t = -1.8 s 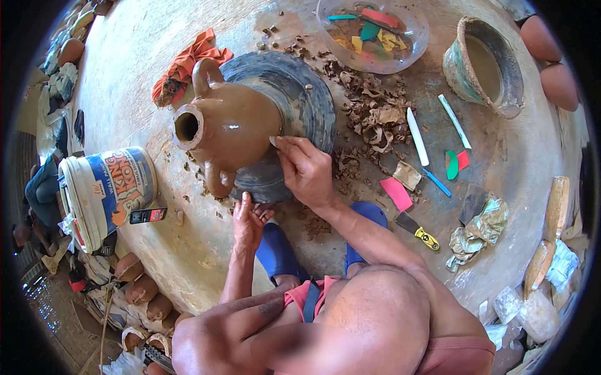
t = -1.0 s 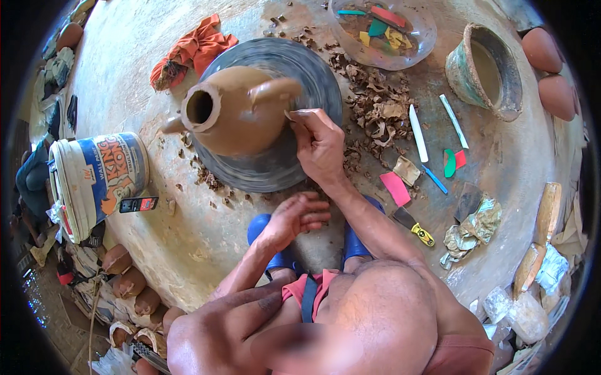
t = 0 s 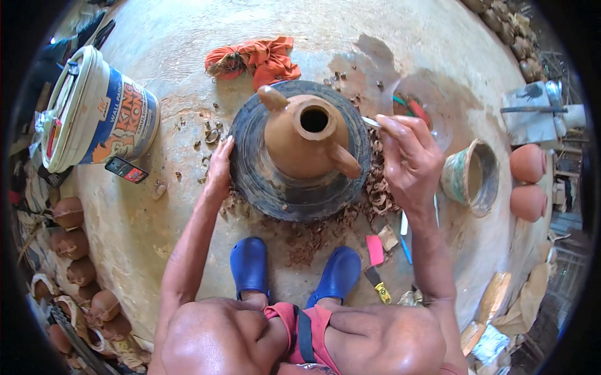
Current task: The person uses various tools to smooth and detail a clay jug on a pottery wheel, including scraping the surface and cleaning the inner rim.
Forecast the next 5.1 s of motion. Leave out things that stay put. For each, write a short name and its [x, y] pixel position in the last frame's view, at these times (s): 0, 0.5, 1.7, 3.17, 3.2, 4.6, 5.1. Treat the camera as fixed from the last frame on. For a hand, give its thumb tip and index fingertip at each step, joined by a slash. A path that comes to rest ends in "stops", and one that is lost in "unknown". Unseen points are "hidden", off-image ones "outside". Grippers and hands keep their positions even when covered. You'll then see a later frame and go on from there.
small pale blue scraper: [370, 122] [325, 112] [320, 129] [315, 144] [315, 145] [328, 112] [328, 126]
left hand: [222, 140]/[225, 137] [238, 158]/[242, 165] [236, 177]/[244, 179] [235, 168]/[233, 165] [235, 169]/[234, 165] [235, 157]/[234, 154] [285, 225]/[285, 224]
right hand: [380, 134]/[375, 118] [356, 129]/[339, 106] [357, 145]/[331, 123] [349, 147]/[325, 130] [348, 145]/[324, 129] [369, 114]/[341, 100] [355, 138]/[338, 121]

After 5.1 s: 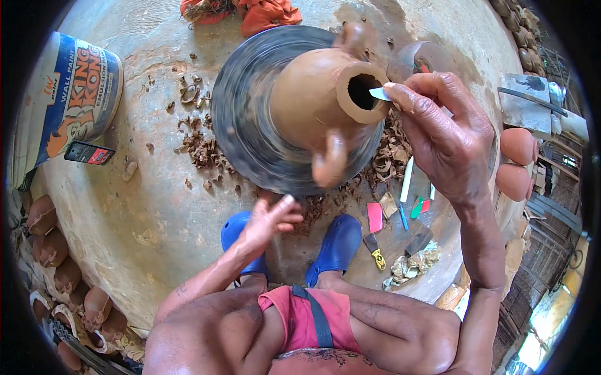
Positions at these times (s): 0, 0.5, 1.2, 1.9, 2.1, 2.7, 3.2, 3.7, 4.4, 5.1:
small pale blue scraper: [379, 94] [380, 102] [415, 196] [410, 203] stops
left hand: [287, 195]/[283, 191] [221, 135]/[220, 129] [197, 121]/[195, 117] [186, 120]/[179, 115] [197, 119]/[187, 112] [207, 120]/[195, 115] [210, 118]/[204, 113] stops
right hand: [404, 112]/[392, 90] [415, 114]/[398, 94] [416, 198]/[415, 191] [461, 159]/[460, 158] [480, 159]/[480, 164] [395, 133]/[392, 102] [372, 120]/[369, 81] [375, 126]/[369, 88] [366, 74]/[391, 59] [368, 64]/[383, 57]

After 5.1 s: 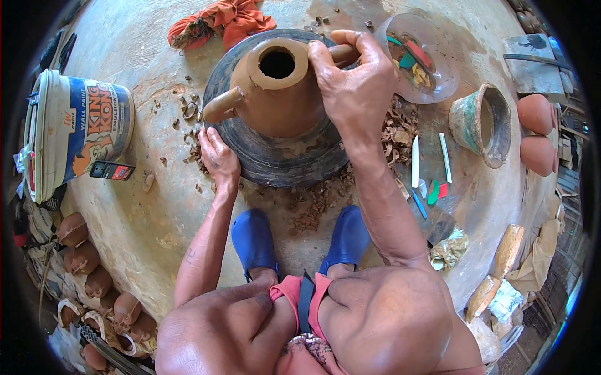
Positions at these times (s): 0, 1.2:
right hand: [317, 48]/[335, 38] [338, 70]/[351, 37]

